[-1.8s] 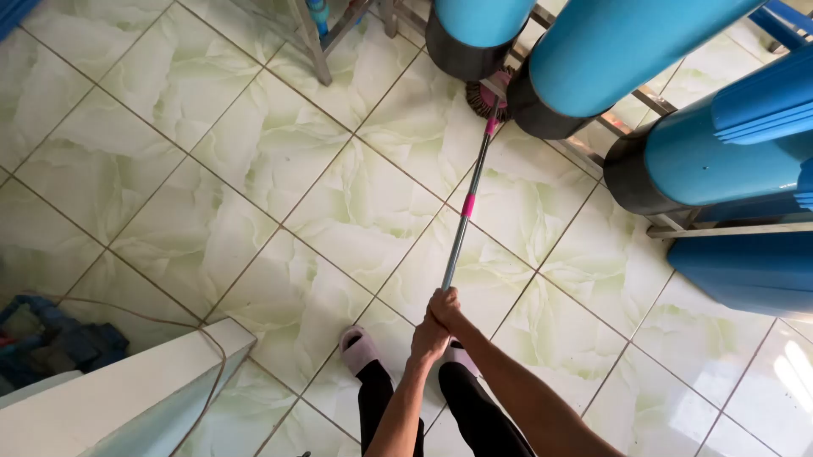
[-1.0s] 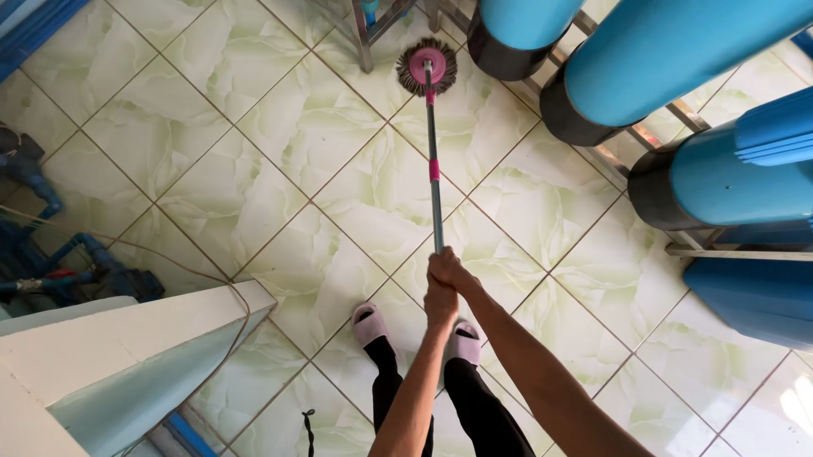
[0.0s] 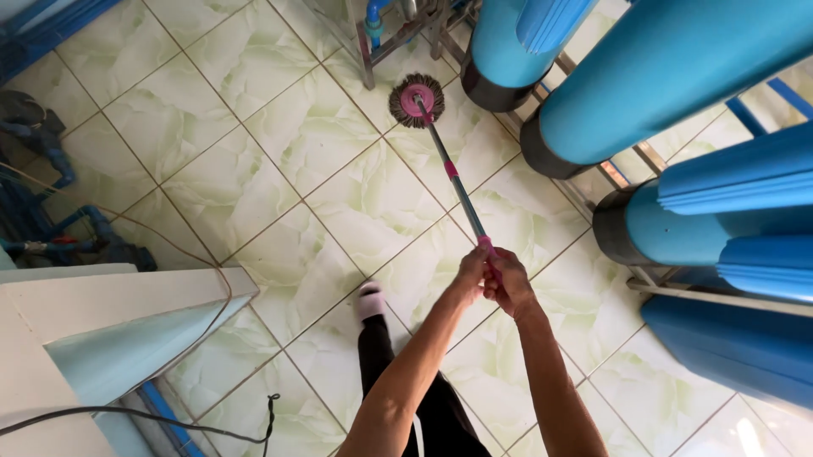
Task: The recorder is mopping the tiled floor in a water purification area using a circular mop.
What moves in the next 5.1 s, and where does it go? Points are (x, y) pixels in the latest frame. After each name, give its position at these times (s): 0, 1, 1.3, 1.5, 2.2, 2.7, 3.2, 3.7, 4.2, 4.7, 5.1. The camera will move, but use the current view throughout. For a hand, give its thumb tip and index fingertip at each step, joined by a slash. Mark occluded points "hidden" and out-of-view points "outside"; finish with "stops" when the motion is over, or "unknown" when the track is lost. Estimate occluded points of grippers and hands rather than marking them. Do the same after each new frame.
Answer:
pink round-head mop with metal handle: (448, 165) (460, 171) (465, 171) (476, 225) (456, 195) (454, 193) (460, 185) (449, 170) (441, 163) (439, 158) (436, 138)
left hand: (489, 248)/(488, 250) (492, 264)/(484, 244) (491, 247)/(483, 230) (502, 319)/(492, 296) (477, 265)/(473, 258) (477, 266)/(466, 244) (481, 250)/(475, 241) (473, 232)/(463, 219) (468, 232)/(457, 218) (464, 232)/(454, 215) (464, 213)/(454, 197)
right hand: (493, 255)/(487, 249) (499, 278)/(493, 263) (501, 264)/(497, 250) (511, 343)/(506, 324) (478, 277)/(477, 263) (478, 273)/(472, 268) (483, 258)/(478, 247) (481, 249)/(477, 232) (475, 242)/(469, 233) (470, 243)/(463, 233) (469, 221)/(461, 212)

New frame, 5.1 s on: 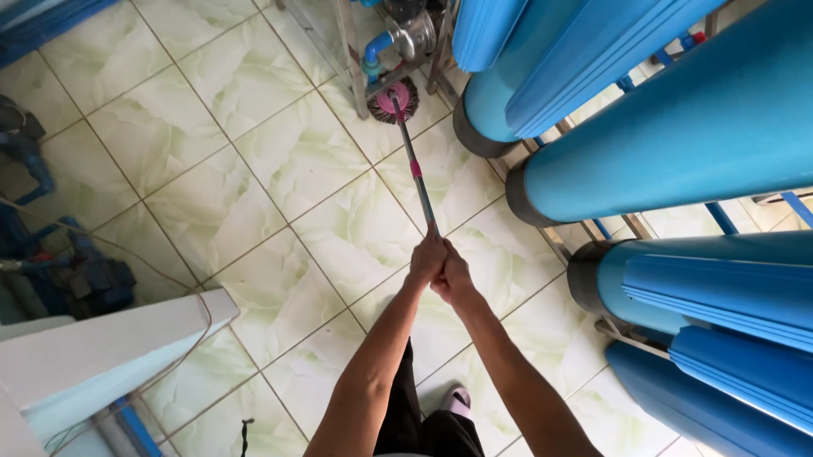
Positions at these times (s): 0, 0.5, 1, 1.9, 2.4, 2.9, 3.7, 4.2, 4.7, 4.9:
pink round-head mop with metal handle: (414, 165) (418, 168) (418, 174) (421, 201) (421, 210) (427, 231) (444, 237) (417, 248) (392, 261) (399, 249)
left hand: (441, 239)/(432, 222) (440, 242)/(432, 223) (438, 256)/(433, 243) (427, 276)/(422, 256) (424, 291)/(420, 270) (430, 309)/(424, 289) (444, 304)/(437, 282) (410, 310)/(412, 304) (372, 349)/(371, 335) (373, 340)/(373, 321)
right hand: (446, 248)/(438, 239) (447, 256)/(441, 243) (440, 263)/(438, 250) (428, 287)/(427, 277) (425, 306)/(425, 294) (432, 328)/(429, 316) (445, 317)/(436, 324) (432, 310)/(432, 298) (374, 320)/(380, 307) (379, 309)/(386, 296)

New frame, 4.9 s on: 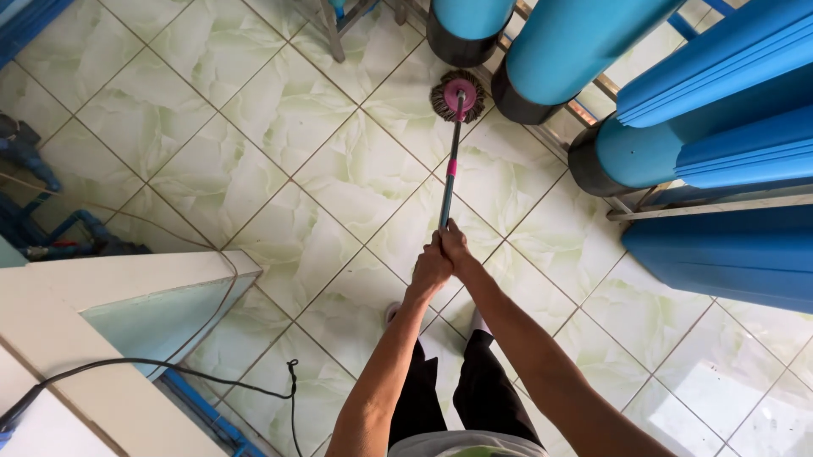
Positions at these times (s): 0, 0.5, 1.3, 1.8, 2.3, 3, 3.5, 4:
pink round-head mop with metal handle: (452, 164) (470, 160) (445, 129) (434, 128) (433, 140) (408, 224) (418, 189) (414, 200)
left hand: (445, 252)/(440, 236) (457, 259)/(446, 237) (422, 223)/(416, 203) (409, 224)/(401, 202) (400, 238)/(396, 218) (409, 334)/(402, 309) (430, 255)/(421, 247) (454, 259)/(458, 252)
right hand: (440, 231)/(444, 220) (453, 235)/(456, 223) (426, 206)/(436, 191) (411, 204)/(423, 189) (406, 215)/(419, 201) (407, 303)/(411, 283) (429, 248)/(428, 246) (451, 254)/(444, 253)

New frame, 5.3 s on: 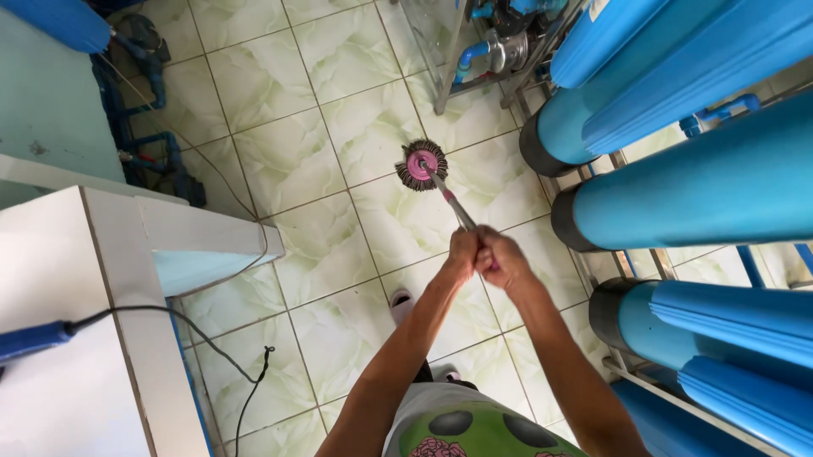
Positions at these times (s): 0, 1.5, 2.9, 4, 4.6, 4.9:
pink round-head mop with metal handle: (447, 194) (377, 151) (336, 121) outside outside outside
left hand: (476, 230)/(478, 232) (408, 188)/(416, 191) (363, 176)/(361, 171) (318, 31)/(319, 33) outside outside
right hand: (481, 232)/(480, 231) (415, 190)/(414, 189) (364, 173)/(359, 177) (311, 26)/(309, 22) outside outside

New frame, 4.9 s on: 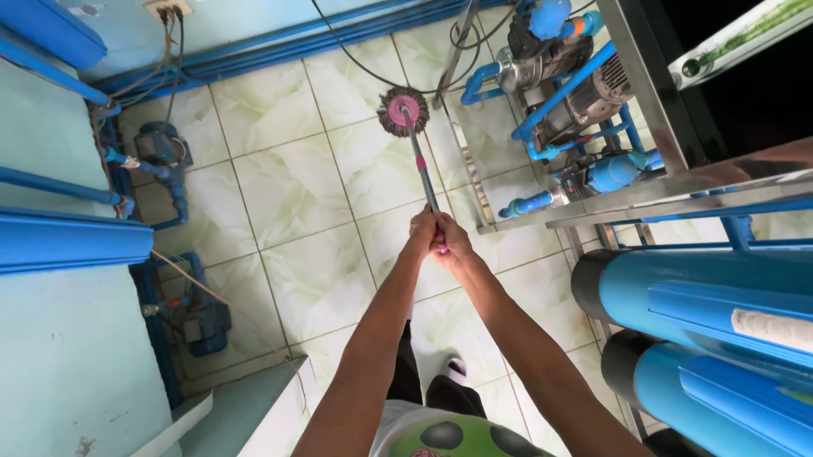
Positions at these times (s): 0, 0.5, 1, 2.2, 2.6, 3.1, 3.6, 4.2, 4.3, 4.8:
pink round-head mop with metal handle: (420, 161) (454, 247) (465, 236) (451, 304) (421, 225) (401, 182) (394, 265) (323, 187) (309, 162) (262, 82)
left hand: (437, 212)/(431, 202) (469, 310)/(461, 293) (474, 290)/(465, 275) (480, 366)/(489, 385) (447, 280)/(454, 298) (422, 232)/(424, 250) (435, 313)/(446, 325) (366, 223)/(373, 232) (354, 203)/(359, 212) (310, 123)/(315, 130)
right hand: (440, 215)/(437, 216) (474, 318)/(467, 317) (478, 299)/(476, 298) (489, 379)/(478, 370) (454, 292)/(449, 289) (426, 243)/(421, 240) (444, 328)/(439, 328) (364, 231)/(363, 227) (348, 205)/(347, 202) (301, 121)/(296, 118)

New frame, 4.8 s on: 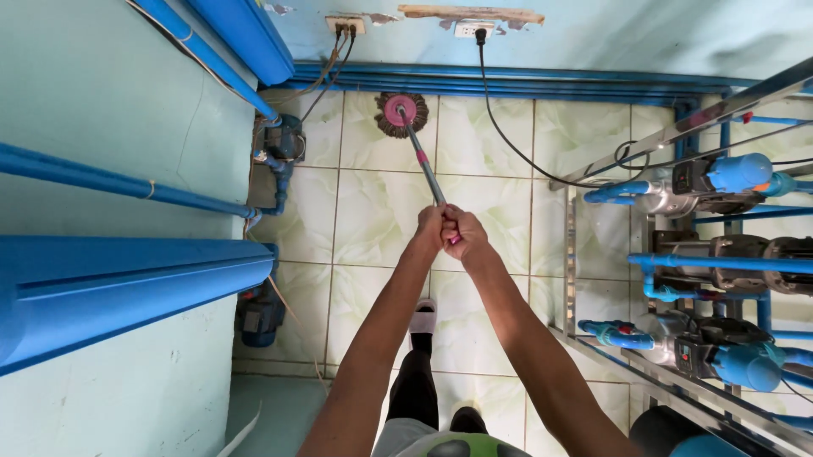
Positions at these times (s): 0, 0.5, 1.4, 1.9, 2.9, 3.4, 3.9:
pink round-head mop with metal handle: (420, 156) (407, 199) (375, 165) (353, 169) (349, 149) (355, 145) (367, 169)
left hand: (444, 202)/(448, 212) (432, 257)/(437, 269) (411, 215)/(419, 225) (393, 218)/(385, 212) (387, 197)/(391, 197) (391, 188)/(391, 183) (403, 213)/(415, 216)
right hand: (446, 208)/(444, 204) (436, 267)/(432, 258) (414, 219)/(412, 215) (397, 223)/(392, 217) (396, 198)/(392, 194) (398, 188)/(396, 186) (414, 215)/(408, 210)

